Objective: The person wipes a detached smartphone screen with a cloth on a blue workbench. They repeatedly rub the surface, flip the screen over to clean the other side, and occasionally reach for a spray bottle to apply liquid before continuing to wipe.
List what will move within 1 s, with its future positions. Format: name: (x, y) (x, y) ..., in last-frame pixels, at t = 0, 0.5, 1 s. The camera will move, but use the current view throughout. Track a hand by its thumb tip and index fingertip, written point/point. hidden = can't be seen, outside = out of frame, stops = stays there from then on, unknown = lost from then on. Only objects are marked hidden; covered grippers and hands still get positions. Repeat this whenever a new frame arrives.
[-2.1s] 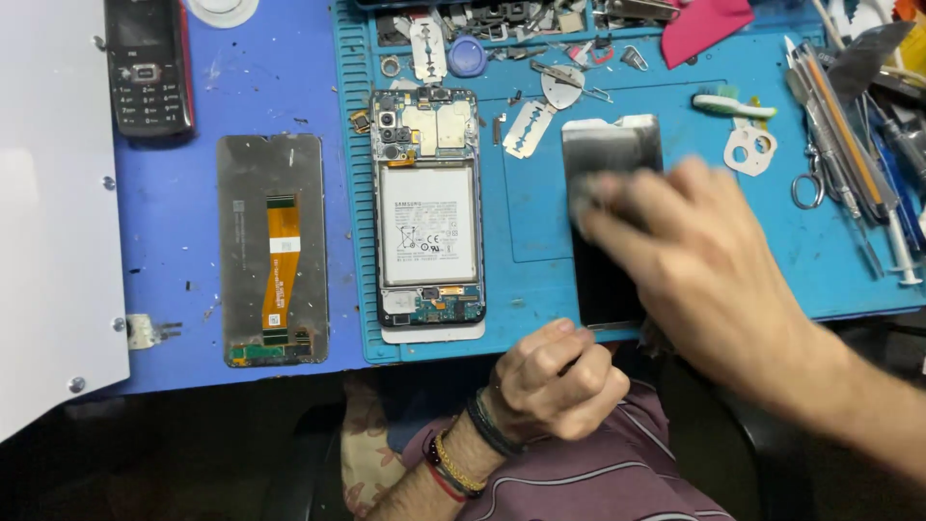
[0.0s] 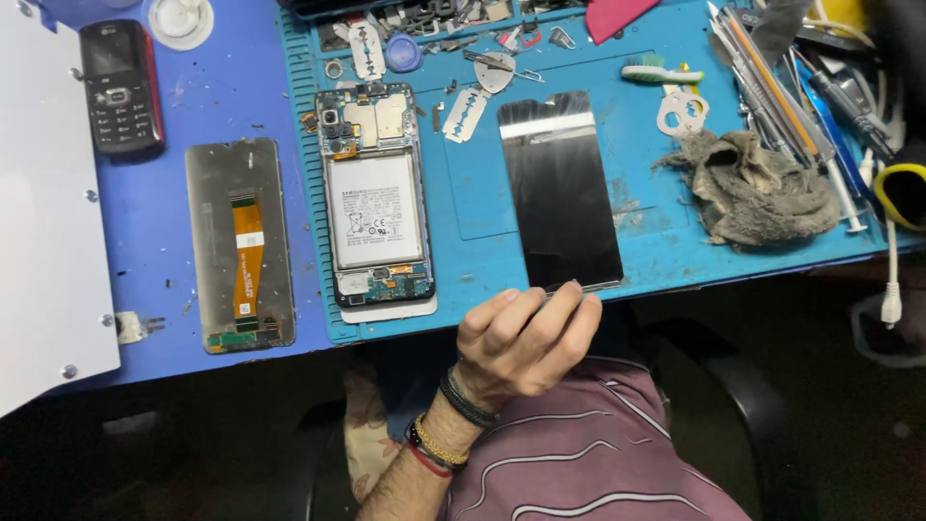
grey cleaning cloth: (752, 191) (722, 199) (710, 207)
right hand: (831, 177)/(843, 144) (736, 200)/(740, 151) (641, 273)/(604, 239)

